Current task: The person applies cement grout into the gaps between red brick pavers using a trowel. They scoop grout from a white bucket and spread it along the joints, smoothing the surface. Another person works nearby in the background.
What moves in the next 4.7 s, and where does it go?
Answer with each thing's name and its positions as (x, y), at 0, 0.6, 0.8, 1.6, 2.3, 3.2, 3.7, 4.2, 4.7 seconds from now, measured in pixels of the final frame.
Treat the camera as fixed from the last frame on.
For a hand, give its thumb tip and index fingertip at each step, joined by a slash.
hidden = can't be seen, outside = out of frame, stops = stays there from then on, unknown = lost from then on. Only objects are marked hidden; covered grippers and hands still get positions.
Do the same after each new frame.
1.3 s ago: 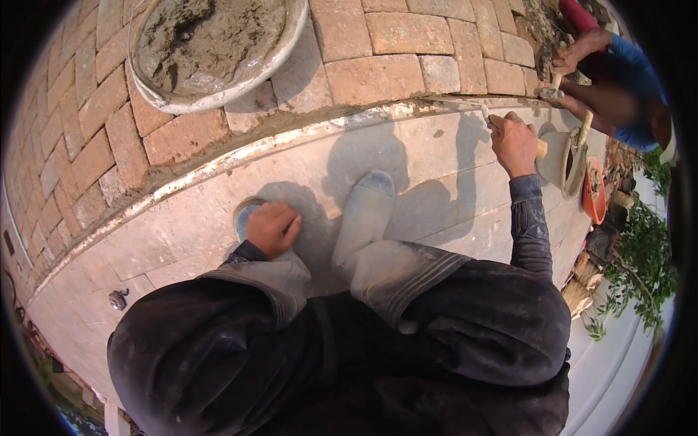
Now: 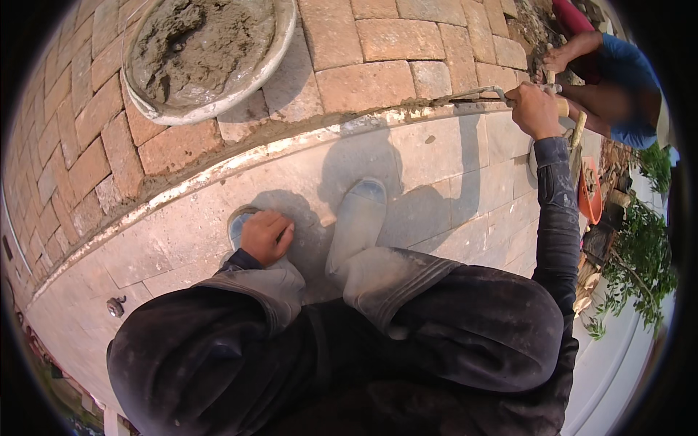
metal trowel with wooden handle: (493, 92) (487, 113) (483, 108) outside (291, 31) (477, 108) (497, 106) (502, 99) (487, 114)
left hand: (291, 227)/(288, 227) (291, 227)/(288, 227) (291, 227)/(288, 226) (300, 223)/(295, 221) (302, 226)/(299, 222) (292, 222)/(289, 221) (284, 211)/(281, 213) (318, 218)/(315, 218) (319, 214)/(314, 214)
right hand: (519, 102)/(510, 98) (516, 121)/(513, 107) (515, 113)/(517, 103) (359, 7)/outside (350, 51)/(347, 25) (506, 100)/(504, 104) (522, 104)/(523, 99) (537, 128)/(536, 111) (511, 130)/(512, 123)

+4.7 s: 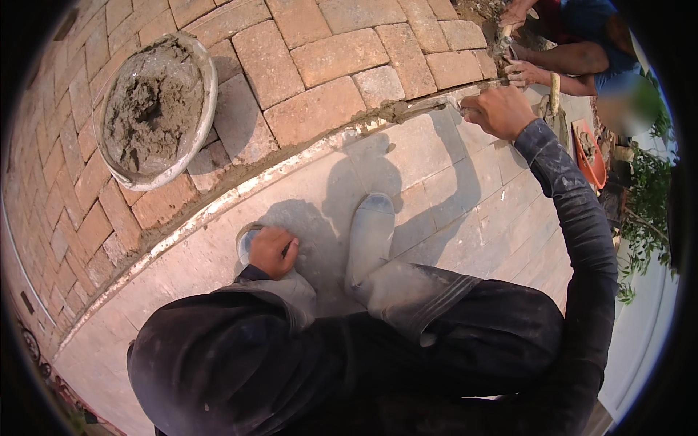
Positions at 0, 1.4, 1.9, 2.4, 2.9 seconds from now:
metal trowel with wooden handle: (442, 106) (467, 103) (457, 113) (456, 107) (445, 113)
right hand: (470, 116)/(471, 107) (488, 132)/(484, 116) (478, 140)/(477, 124) (480, 137)/(474, 121) (466, 138)/(461, 122)

